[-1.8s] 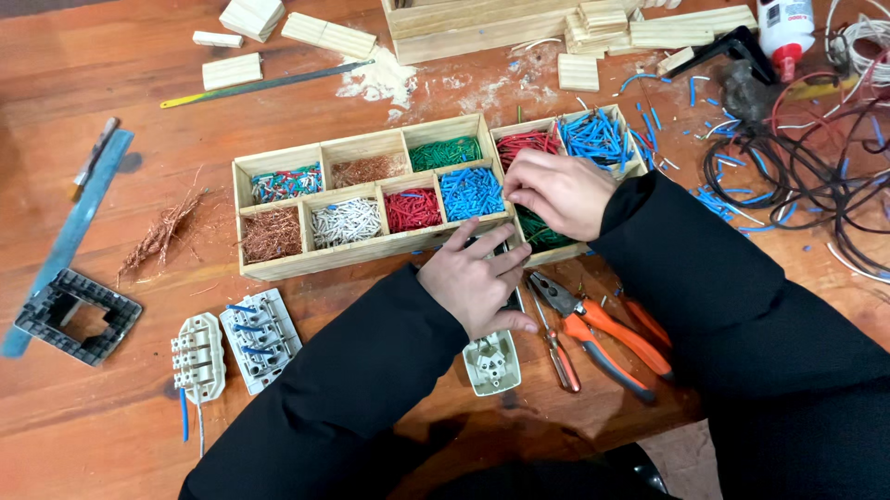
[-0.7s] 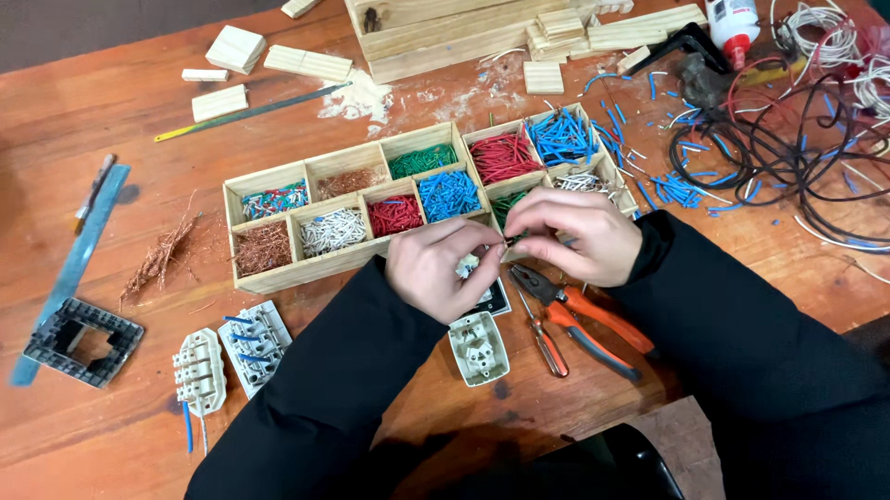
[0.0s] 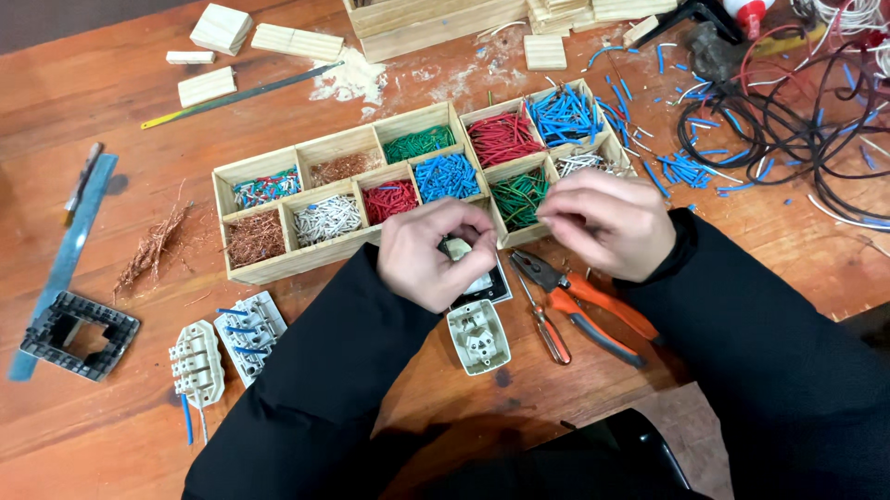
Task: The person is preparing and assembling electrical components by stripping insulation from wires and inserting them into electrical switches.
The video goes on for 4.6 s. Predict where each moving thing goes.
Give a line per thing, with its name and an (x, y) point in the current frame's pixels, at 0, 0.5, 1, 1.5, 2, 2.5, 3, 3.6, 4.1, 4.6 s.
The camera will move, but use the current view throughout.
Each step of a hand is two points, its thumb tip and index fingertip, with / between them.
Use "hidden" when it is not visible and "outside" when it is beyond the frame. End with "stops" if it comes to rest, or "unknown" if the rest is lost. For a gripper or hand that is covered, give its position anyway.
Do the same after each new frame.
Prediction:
left hand: (492, 230)/(491, 236) (442, 197)/(445, 193) (518, 240)/(510, 225) (543, 283)/(530, 259) (518, 277)/(510, 240) (515, 288)/(514, 243) (515, 288)/(514, 243) (516, 292)/(503, 244) (520, 295)/(508, 243) (526, 267)/(530, 232)
right hand: (541, 214)/(540, 216) (617, 231)/(617, 243) (617, 249)/(611, 252) (585, 259)/(581, 260) (584, 248)/(579, 251) (580, 253)/(580, 253) (578, 264)/(581, 266) (514, 200)/(518, 204) (530, 216)/(524, 217) (560, 257)/(550, 241)

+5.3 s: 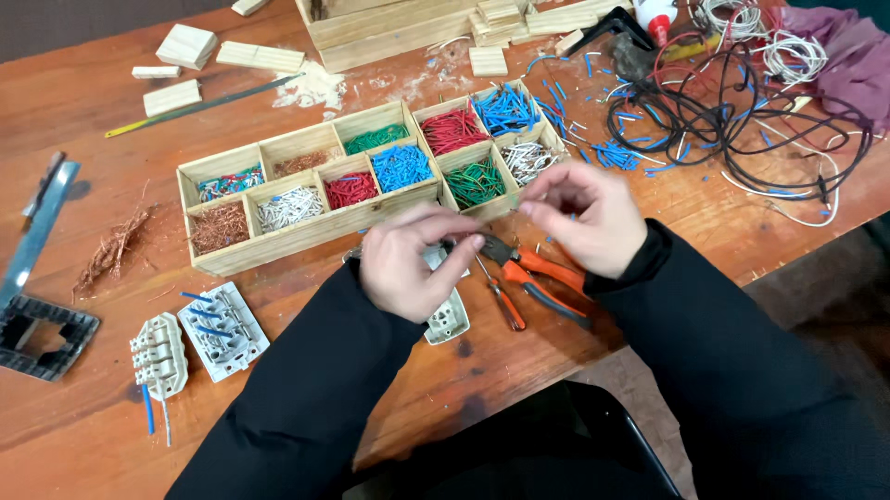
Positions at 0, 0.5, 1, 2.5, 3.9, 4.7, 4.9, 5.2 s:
combination pliers with orange and grey handles: (523, 268) (523, 268) (523, 268) (523, 268) (581, 282) (550, 286) (543, 284) (541, 273)
short green wire piece: hidden hidden hidden (498, 203) (523, 255) (520, 259) (518, 258) (510, 256)
short green wire piece: (516, 208) (477, 175) hidden hidden hidden hidden hidden hidden
left hand: (476, 236)/(480, 230) (465, 217)/(450, 186) (461, 226)/(441, 180) (492, 217)/(508, 184) (532, 256)/(530, 252) (524, 259)/(518, 251) (517, 260)/(514, 257) (512, 255)/(510, 260)
right hand: (522, 217)/(525, 202) (491, 171)/(489, 164) (483, 187)/(480, 183) (502, 211)/(503, 207) (568, 317)/(571, 322) (548, 308)/(535, 284) (538, 302)/(533, 277) (537, 283)/(553, 284)

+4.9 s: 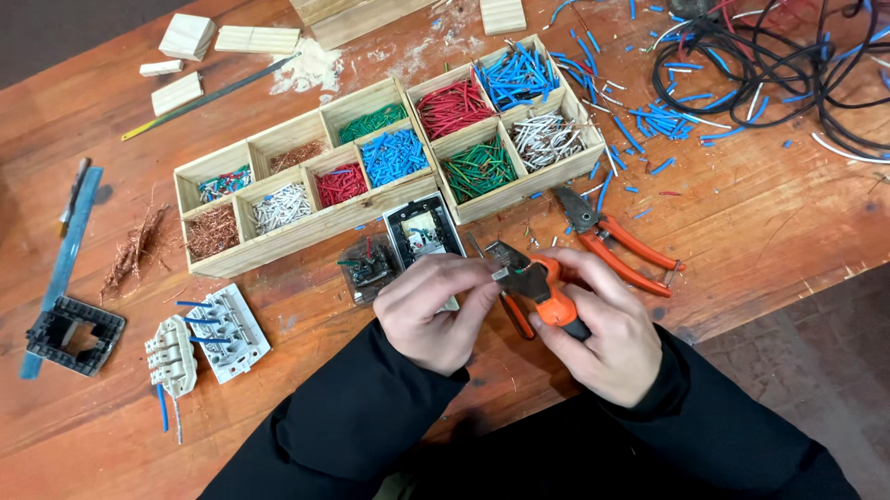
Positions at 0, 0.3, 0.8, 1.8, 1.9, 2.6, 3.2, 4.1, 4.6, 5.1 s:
combination pliers with orange and grey handles: (545, 294) (544, 280) (558, 276) (572, 295) (564, 290) (566, 291) (585, 258) (574, 270) (544, 278) (547, 285)
short green wire piece: (499, 275) (493, 271) (516, 277) (527, 312) (518, 303) (492, 282) (473, 266) (486, 256) (503, 280) (510, 297)
left hand: (498, 278)/(496, 273) (496, 269)/(492, 275) (497, 281)/(507, 278) (504, 335)/(523, 328) (495, 314)/(509, 313) (501, 306)/(514, 306) (468, 269)/(494, 266) (472, 269)/(484, 250) (490, 283)/(503, 279) (498, 300)/(505, 301)
right hand: (537, 316)/(534, 285) (539, 291)/(560, 293) (551, 264)/(572, 279) (551, 280)/(596, 278) (559, 272)/(572, 215) (545, 280)/(541, 267) (595, 303)/(553, 280) (575, 297)/(545, 218) (567, 261)/(533, 227) (559, 241)/(542, 229)

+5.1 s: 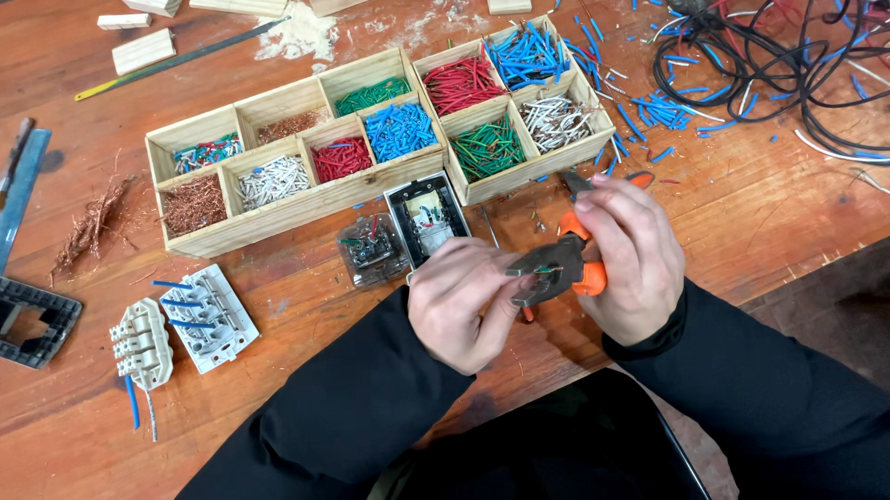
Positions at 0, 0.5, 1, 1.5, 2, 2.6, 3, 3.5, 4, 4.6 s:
short green wire piece: (538, 272) hidden hidden hidden hidden hidden hidden hidden (531, 282) (476, 213)
left hand: (527, 274)/(532, 277) (525, 293)/(544, 281) (523, 300)/(544, 292) (522, 288)/(539, 281) (543, 303)/(555, 318) (533, 292)/(538, 285) (536, 286)/(535, 285) (533, 290)/(542, 289) (534, 283)/(527, 279) (480, 222)/(486, 218)
right hand: (584, 217)/(571, 203) (584, 244)/(581, 209) (575, 258)/(578, 214) (557, 255)/(556, 231) (532, 276)/(542, 236) (533, 249)/(539, 223) (560, 243)/(561, 219) (593, 286)/(575, 210) (562, 232)/(544, 217) (588, 277)/(554, 252)

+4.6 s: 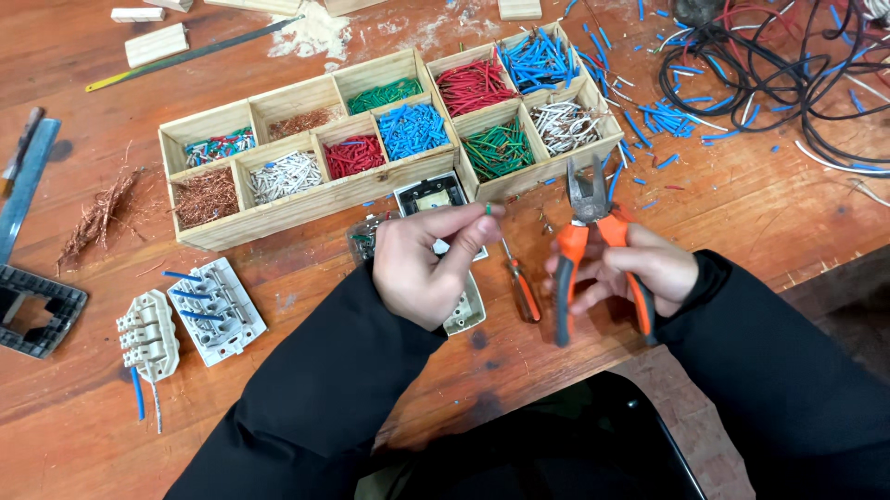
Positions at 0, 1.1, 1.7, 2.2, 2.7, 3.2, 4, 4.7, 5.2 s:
combination pliers with orange and grey handles: (594, 236) (580, 245) (567, 225) stops
orange-handled pruning shears: (583, 186) (583, 186) (626, 217) (642, 255) (591, 284) (587, 282) (595, 282) (589, 274) (586, 275)
short green wire piece: (489, 210) (508, 229) (510, 227) (531, 246) (534, 250) (532, 246) (542, 256) (537, 249) (535, 251)
left hand: (493, 219)/(499, 215) (502, 232)/(512, 234) (508, 236)/(515, 228) (531, 257)/(527, 245) (540, 257)/(529, 250) (534, 255)/(523, 252) (531, 259)/(534, 268) (527, 258)/(529, 260) (523, 261)/(528, 260)
right hand: (594, 278)/(560, 253) (579, 252)/(593, 222) (624, 252)/(641, 195) (624, 281)/(630, 199) (589, 294)/(557, 258) (587, 298)/(555, 257) (585, 289)/(556, 251) stops

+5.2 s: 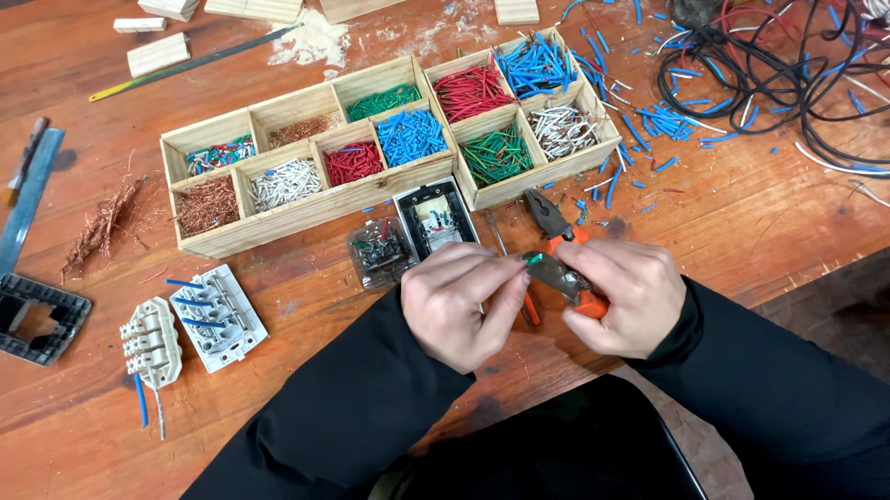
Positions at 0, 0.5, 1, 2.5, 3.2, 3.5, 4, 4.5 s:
orange-handled pruning shears: (578, 290) (593, 295) (586, 289) (601, 297) (597, 275) (651, 229) (649, 230) (582, 270)
short green wire piece: (533, 260) (542, 277) (532, 266) (547, 284) (530, 271) (525, 257) (524, 262) (518, 259)
left hand: (521, 270)/(526, 269) (530, 281)/(537, 290) (528, 278)/(526, 276) (532, 290)/(548, 299) (526, 281)/(542, 246) (520, 266)/(536, 258) (523, 263)/(540, 264) (518, 271)/(527, 259)
right hand: (578, 296)/(550, 257) (570, 297)/(562, 258) (568, 291)/(562, 256) (580, 293)/(563, 264) (587, 280)/(559, 254) (613, 242)/(595, 222) (618, 243)/(608, 213) (551, 275)/(545, 239)

